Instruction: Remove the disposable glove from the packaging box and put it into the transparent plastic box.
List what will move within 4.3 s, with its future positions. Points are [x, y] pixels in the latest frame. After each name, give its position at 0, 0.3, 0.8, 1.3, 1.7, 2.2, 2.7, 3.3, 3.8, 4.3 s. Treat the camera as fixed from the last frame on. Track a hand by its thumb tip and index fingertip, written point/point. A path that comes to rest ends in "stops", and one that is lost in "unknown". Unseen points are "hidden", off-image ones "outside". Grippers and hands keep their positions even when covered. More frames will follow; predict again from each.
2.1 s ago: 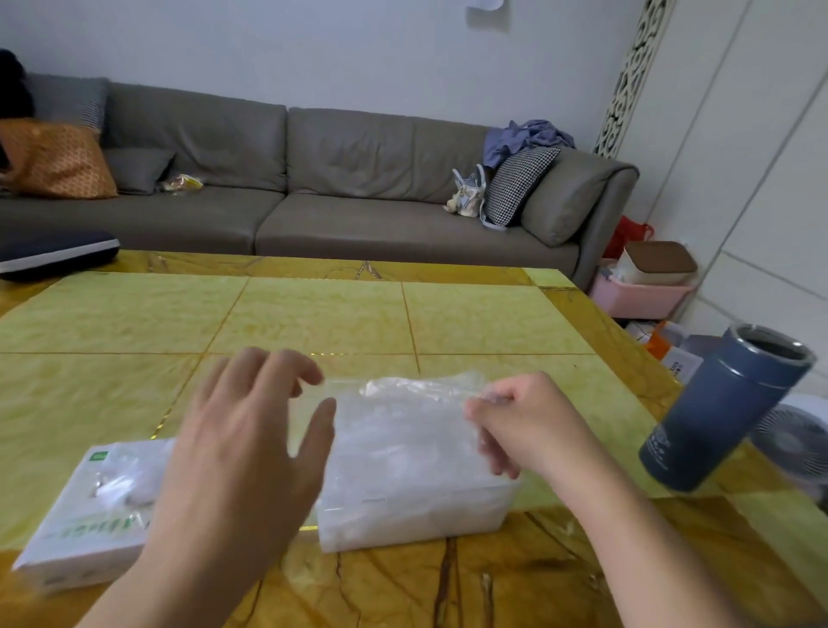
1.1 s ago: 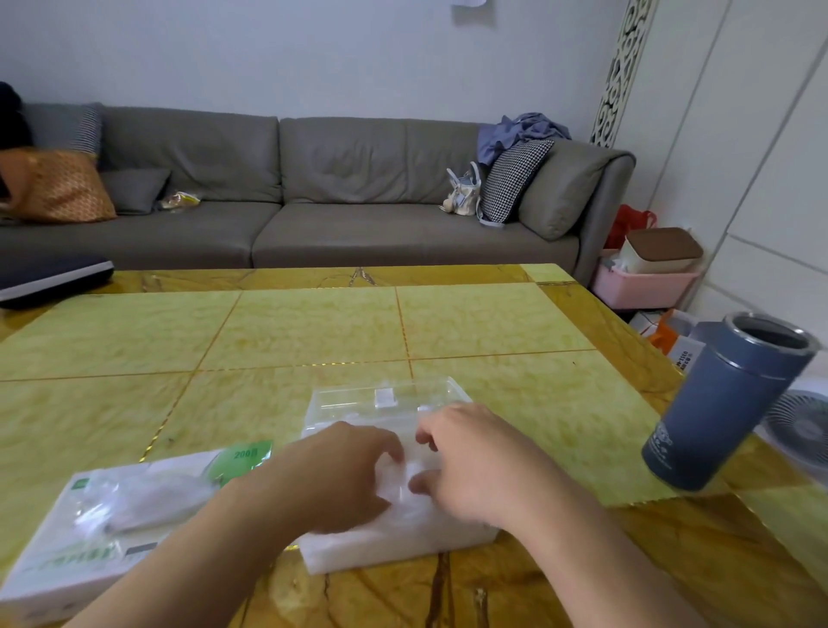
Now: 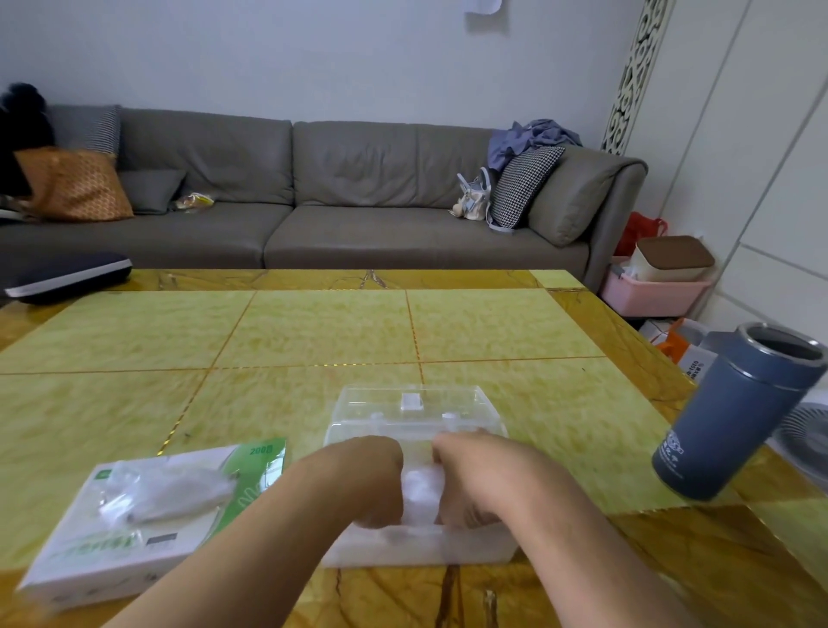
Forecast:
white and green glove packaging box: [158, 521] [158, 521] [158, 521] [158, 521] [167, 535] [166, 535] [172, 531] [171, 526] [176, 544] [169, 554]
clear disposable glove: [419, 492] [412, 489] [416, 485] [356, 470] stops
clear disposable glove: hidden hidden hidden [138, 496] [148, 502] [116, 508] [132, 496] [118, 480] [142, 495] [162, 494]
left hand: [382, 503]/[378, 495] [337, 488]/[357, 474] [353, 482]/[361, 487] [307, 458]/[344, 435] [179, 476]/[170, 486] [164, 472]/[148, 468] [151, 445]/[143, 472] [141, 410]/[151, 436] [193, 430]/[186, 456] [220, 436]/[220, 456]
right hand: [458, 508]/[449, 485] [462, 505]/[445, 456] [465, 491]/[448, 478] [448, 439]/[415, 425] [241, 568]/[216, 536] [240, 604]/[210, 558] [248, 610]/[211, 556] [260, 572]/[178, 526] [241, 565]/[182, 526] [242, 579]/[174, 541]

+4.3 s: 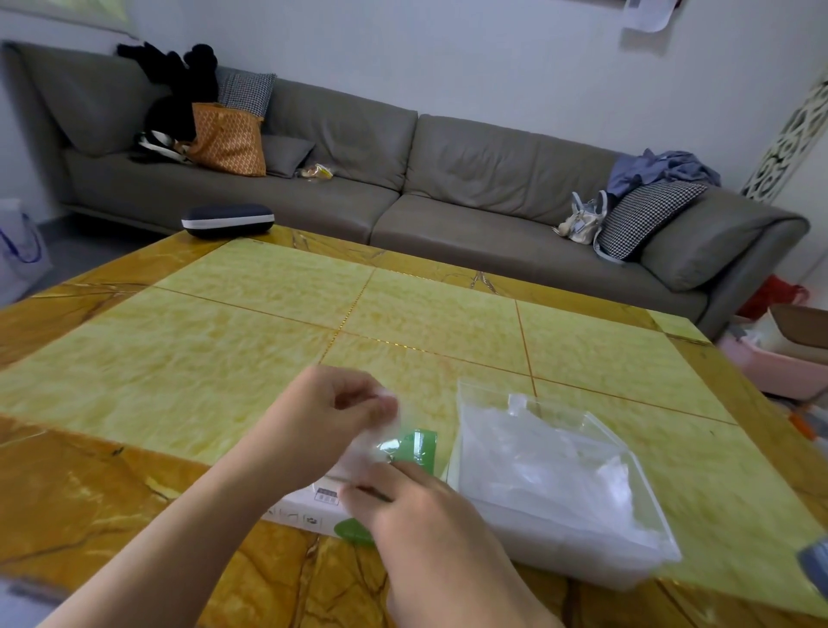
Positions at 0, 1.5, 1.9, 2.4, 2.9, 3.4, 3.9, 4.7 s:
white and green glove packaging box: [330, 492] [365, 469] stops
clear disposable glove: [369, 440] [469, 469] [433, 440] [536, 553] [567, 467] [585, 486] [565, 493] [546, 497]
left hand: [395, 400]/[393, 418] [450, 405]/[460, 424] [397, 362]/[414, 377] [470, 468]/[462, 483] [598, 413]/[609, 408] [571, 508]/[559, 438] [536, 501]/[548, 460] [487, 481]/[499, 470]
right hand: [396, 537]/[341, 483] [509, 420]/[510, 415] [518, 442]/[521, 477] [577, 513]/[581, 514] [633, 447]/[633, 465] [628, 461]/[658, 487] [607, 461]/[614, 450] [576, 530]/[566, 492]

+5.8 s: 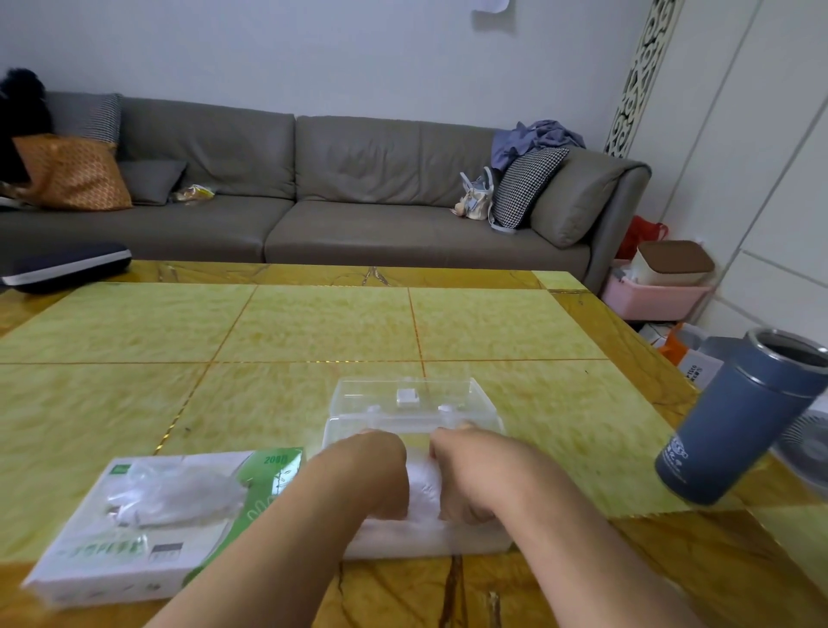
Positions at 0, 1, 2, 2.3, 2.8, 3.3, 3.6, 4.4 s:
white and green glove packaging box: [166, 524] [172, 537] [187, 546] [184, 545] [187, 544] [187, 548] [185, 547] [176, 548]
clear disposable glove: [422, 486] [392, 462] stops
clear disposable glove: [175, 492] [175, 492] [183, 507] [170, 499] [155, 488] [151, 493] [140, 479] [129, 460]
left hand: [390, 503]/[378, 482] [176, 438]/[188, 429] [182, 464]/[185, 479] [163, 435]/[168, 456] [134, 406]/[148, 430] [187, 444]/[160, 452] [136, 394]/[140, 418] [145, 401]/[135, 402]
right hand: [458, 503]/[445, 461] [282, 550]/[248, 492] outside/[208, 597] outside/[208, 586] outside/[213, 584] outside/[217, 569] outside/[211, 585] [237, 610]/[214, 568]

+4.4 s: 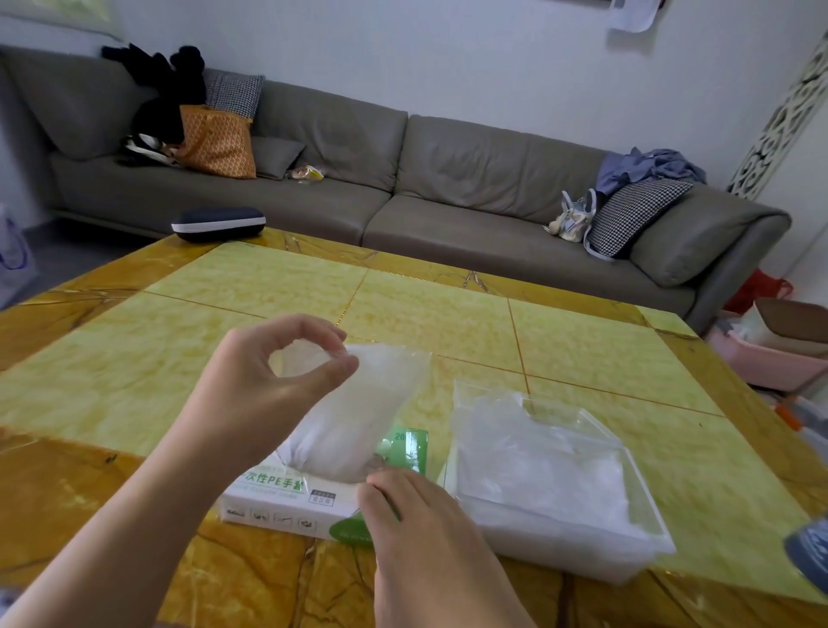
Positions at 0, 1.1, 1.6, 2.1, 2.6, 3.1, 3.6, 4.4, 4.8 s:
white and green glove packaging box: [323, 492] [341, 507] stops
clear disposable glove: [349, 408] [352, 467] [414, 456] [429, 436] [460, 474] [532, 443] [564, 464] [549, 483] [552, 480]
left hand: [351, 360]/[342, 358] [368, 398]/[342, 440] [330, 447]/[361, 453] [417, 358]/[447, 384] [438, 425]/[448, 430] [422, 371]/[438, 372] [559, 477]/[554, 435] [540, 510]/[537, 463] [530, 487]/[520, 460]
right hand: [380, 563]/[354, 519] [399, 468]/[406, 490] [518, 397]/[502, 407] [503, 436]/[523, 398] [515, 431]/[512, 412] [619, 428]/[629, 426] [605, 439]/[624, 432] [590, 466]/[591, 477] [600, 504]/[574, 484]

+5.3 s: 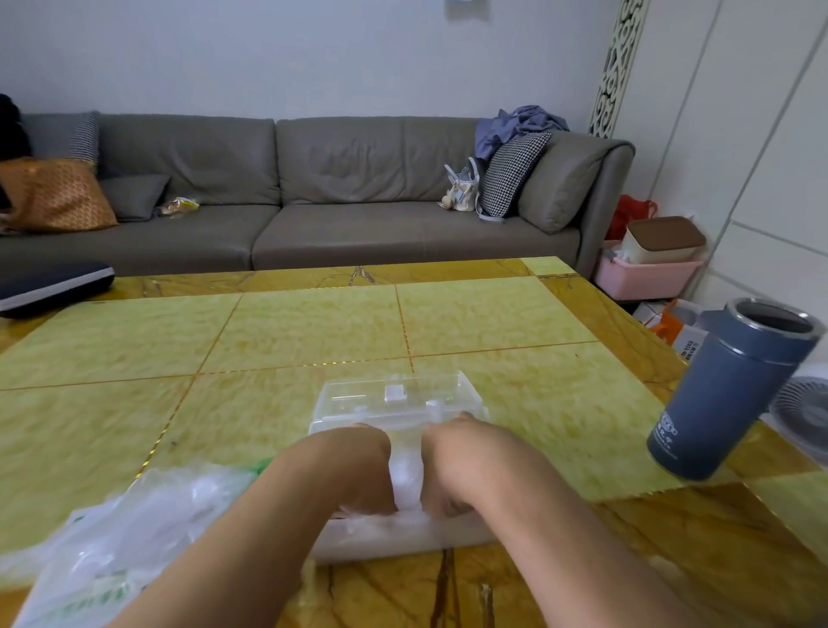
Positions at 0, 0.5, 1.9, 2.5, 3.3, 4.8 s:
clear disposable glove: [406, 477] [403, 467] [412, 460] [318, 474] [318, 474] hidden
clear disposable glove: [140, 521] [140, 521] [140, 521] [140, 521] [131, 542] [264, 477]
left hand: [385, 499]/[360, 461] [384, 473]/[367, 473] [367, 462]/[371, 462] [210, 451]/[181, 435] [187, 491]/[210, 478] [226, 438]/[232, 472]
right hand: [450, 486]/[444, 458] [431, 483]/[444, 489] [416, 462]/[413, 451] [343, 437]/[326, 422] [231, 475]/[226, 482] [389, 381]/[385, 355]

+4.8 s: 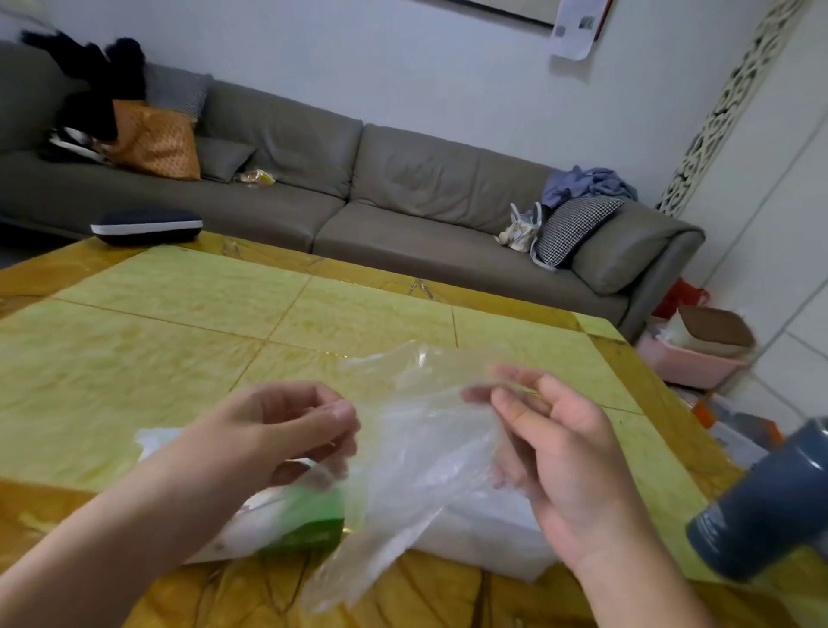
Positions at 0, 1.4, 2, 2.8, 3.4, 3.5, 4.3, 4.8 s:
clear disposable glove: [414, 460] [542, 470] [506, 485] [496, 491] [488, 497] [486, 498] [483, 498] [480, 514]
left hand: [365, 414]/[351, 445] [486, 504]/[501, 442] [476, 520]/[477, 451] [458, 493]/[453, 446] [438, 514]/[427, 445] [425, 502]/[431, 447] [397, 475]/[420, 449] [393, 516]/[410, 468]
right hand: [496, 402]/[493, 377] [579, 472]/[568, 425] [519, 512]/[511, 493] [522, 518]/[494, 482] [514, 518]/[518, 526] [521, 520]/[514, 526] [509, 513]/[505, 522] [511, 520]/[494, 515]

